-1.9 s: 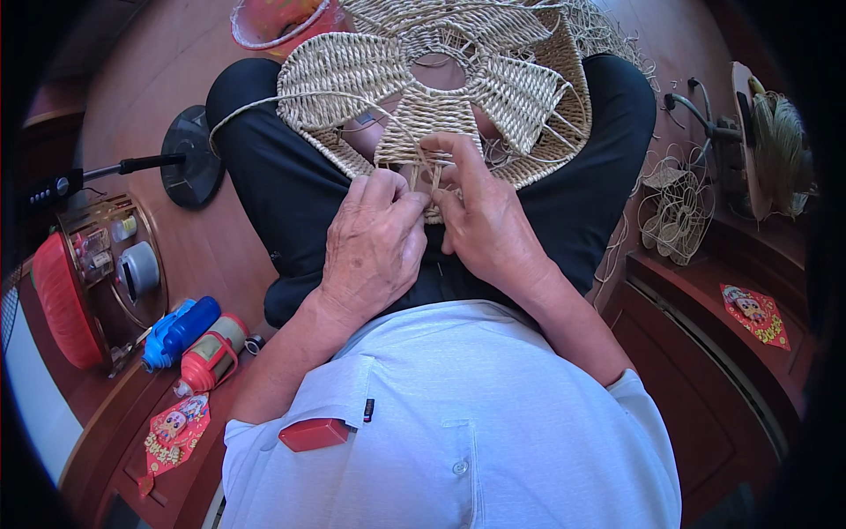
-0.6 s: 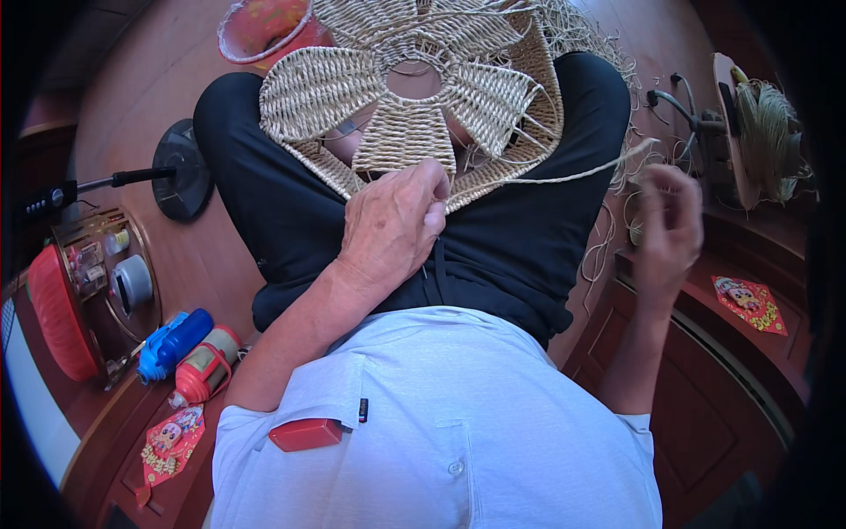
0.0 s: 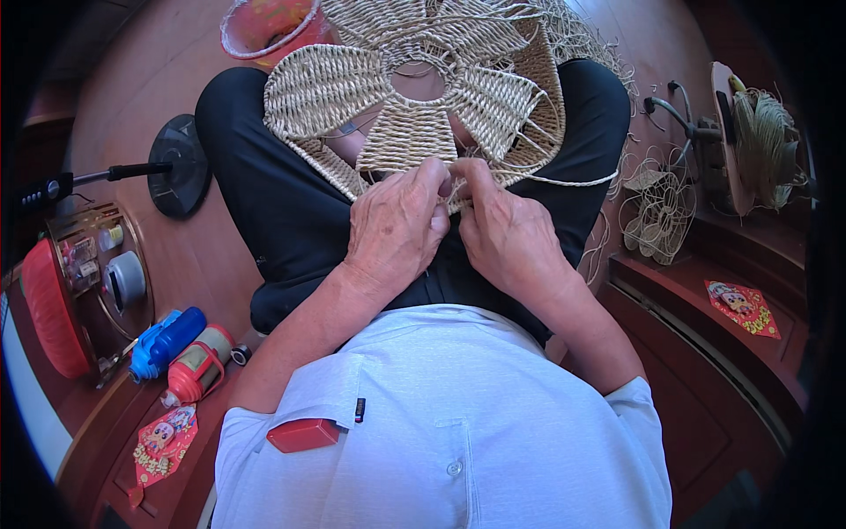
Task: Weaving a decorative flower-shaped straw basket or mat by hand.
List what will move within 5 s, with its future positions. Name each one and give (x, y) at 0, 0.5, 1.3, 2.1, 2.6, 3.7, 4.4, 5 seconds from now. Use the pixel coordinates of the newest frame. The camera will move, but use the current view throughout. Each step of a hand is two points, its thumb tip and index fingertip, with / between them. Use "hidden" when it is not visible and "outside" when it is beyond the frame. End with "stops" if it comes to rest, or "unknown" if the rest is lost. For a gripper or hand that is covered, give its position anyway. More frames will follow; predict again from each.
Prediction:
twisted straw cord: (549, 181) (538, 184) (237, 233) (452, 108) (447, 117) (381, 126) (436, 149) (233, 221)
left hand: (440, 203)/(438, 184) (438, 199)/(437, 165) (129, 233)/(139, 191) (427, 198)/(433, 178) (446, 203)/(436, 188) (374, 139)/(366, 128) (383, 191)/(374, 172) (178, 197)/(182, 187)
right hand: (473, 212)/(468, 179) (466, 216)/(460, 141) (429, 223)/(437, 212) (450, 208)/(459, 197) (454, 213)/(457, 204) (422, 240)/(405, 199) (419, 239)/(405, 203) (381, 216)/(385, 209)

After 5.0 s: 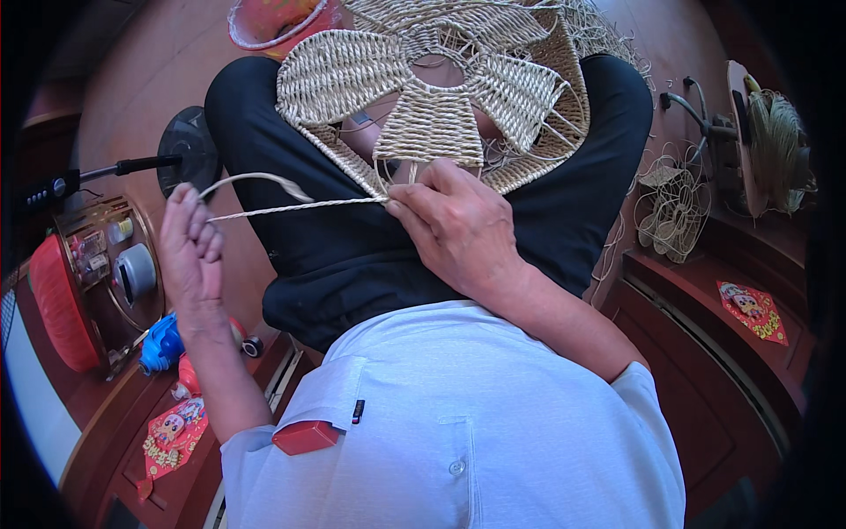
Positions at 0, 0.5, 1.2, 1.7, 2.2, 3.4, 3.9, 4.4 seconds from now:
twisted straw cord: (245, 213) (308, 194) (292, 158) (314, 130) (279, 225) (356, 110) (365, 112) (352, 122)
left hand: (187, 189)/(191, 178) (315, 202)/(311, 184) (360, 173)/(365, 165) (366, 186)/(372, 167) (248, 199)/(272, 215) (368, 169)/(362, 162) (370, 185)/(373, 176) (373, 191)/(379, 191)
right hand: (400, 208)/(404, 201) (393, 196)/(404, 195) (395, 195)/(399, 174) (419, 199)/(426, 199) (421, 190)/(418, 182) (394, 192)/(410, 197) (392, 193)/(408, 184) (392, 192)/(407, 184)

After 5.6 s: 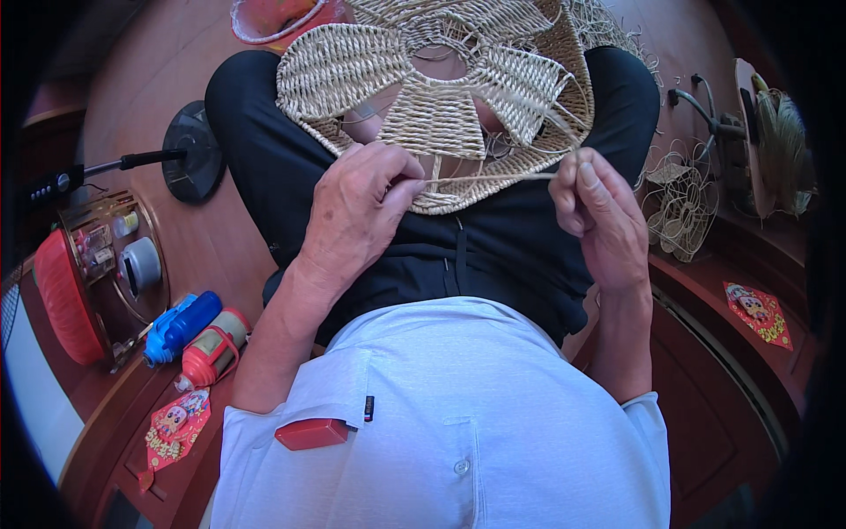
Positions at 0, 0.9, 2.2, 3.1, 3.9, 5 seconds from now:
twisted straw cord: (529, 176) (509, 162) (491, 183) (481, 188) hidden (406, 112)
left hand: (416, 186)/(413, 179) (418, 197)/(419, 188) (462, 191)/(471, 167) (463, 191)/(469, 160) (450, 190)/(485, 149) (318, 79)/(330, 58)
right hand: (584, 164)/(557, 175) (449, 175)/(465, 106) (511, 190)/(505, 173) (492, 196)/(492, 162) (482, 207)/(485, 125) (479, 191)/(489, 185)

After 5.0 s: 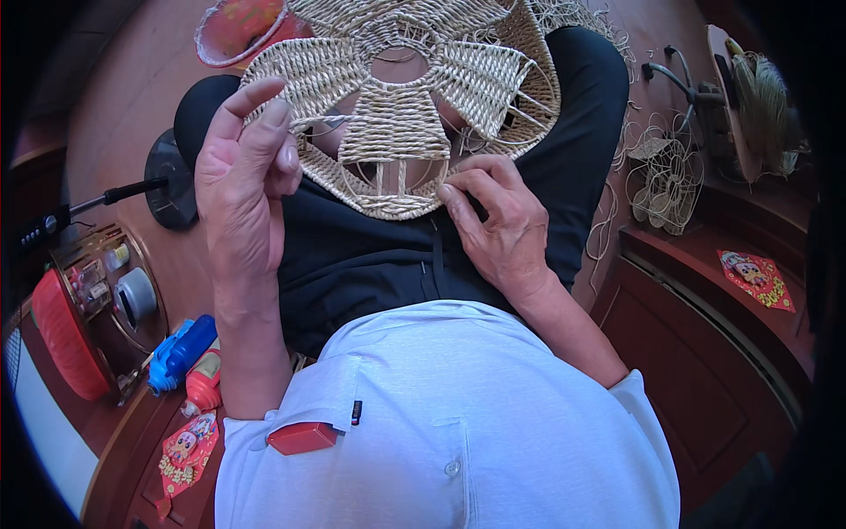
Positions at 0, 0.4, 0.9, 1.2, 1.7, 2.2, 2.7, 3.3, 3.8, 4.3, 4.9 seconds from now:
twisted straw cord: (364, 122) (436, 94) (415, 182) (338, 176) (380, 165) (401, 122) (372, 180) (278, 189) (271, 138) (268, 144) (313, 164)
left hand: (271, 101)/(284, 78) (408, 186)/(442, 128) (397, 196)/(397, 180) (320, 172)/(308, 167) (403, 114)/(389, 99) (364, 182)/(366, 149) (358, 187)/(354, 161) (253, 168)/(254, 159) (330, 194)/(322, 146) (344, 197)/(337, 113) (339, 170)/(345, 109)
right hand: (450, 190)/(461, 183) (450, 191)/(449, 188) (456, 199)/(454, 174) (426, 212)/(408, 182) (405, 220)/(394, 185) (404, 220)/(398, 191) (405, 221)/(397, 191) (359, 196)/(374, 193) (360, 193)/(378, 196) (355, 192)/(373, 190) (357, 195)/(370, 189)

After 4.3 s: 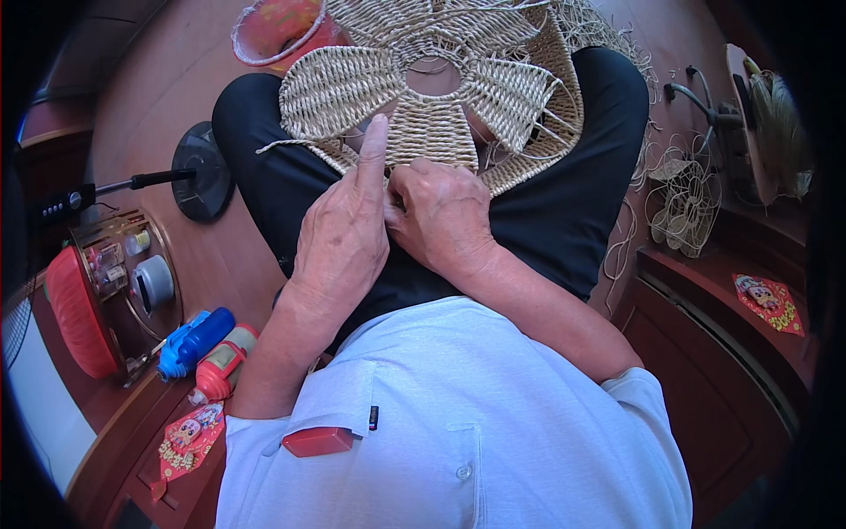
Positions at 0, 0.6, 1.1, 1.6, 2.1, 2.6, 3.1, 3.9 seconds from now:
twisted straw cord: (304, 143) (346, 165) (378, 183) (387, 195) (398, 194) (398, 195) (394, 196) (349, 208)
left hand: (374, 200)/(373, 118) (370, 173)/(379, 116) (372, 187)/(382, 134) (367, 188)/(376, 137) (384, 193)/(388, 141) (398, 193)/(402, 170) (383, 198)/(388, 146) (363, 206)/(362, 200)
right hand: (384, 196)/(402, 195) (385, 199)/(398, 194) (389, 194)/(407, 188) (407, 198)/(413, 189) (414, 197)/(417, 178) (414, 199)/(416, 180) (408, 196)/(414, 188) (432, 201)/(431, 205)

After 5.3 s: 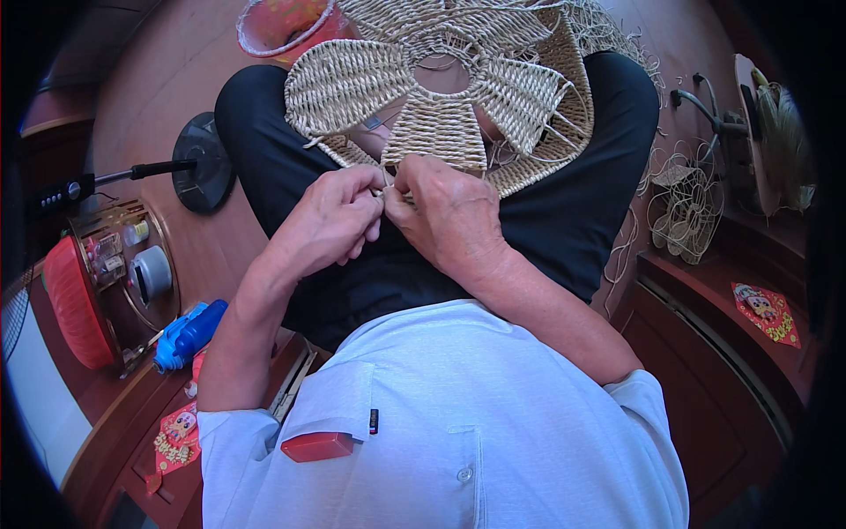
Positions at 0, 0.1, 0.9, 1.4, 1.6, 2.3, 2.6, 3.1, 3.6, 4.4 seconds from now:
twisted straw cord: (344, 135) (380, 194) (497, 184) (473, 191) (435, 155) (475, 173) (510, 195) (490, 181) (466, 195) hidden
left hand: (376, 204)/(391, 194) (377, 205)/(394, 195) (411, 199)/(414, 189) (430, 186)/(426, 182) (428, 201)/(425, 194) (446, 206)/(448, 191) (467, 201)/(457, 196) (476, 199)/(457, 197) (454, 195)/(448, 190) (488, 180)/(485, 171)
right hand: (394, 188)/(408, 186) (400, 188)/(409, 182) (484, 218)/(491, 216) (479, 202)/(486, 183) (466, 200)/(466, 153) (477, 198)/(481, 168) (513, 196)/(525, 178) (501, 206)/(501, 158) (491, 206)/(489, 139) (484, 202)/(506, 169)

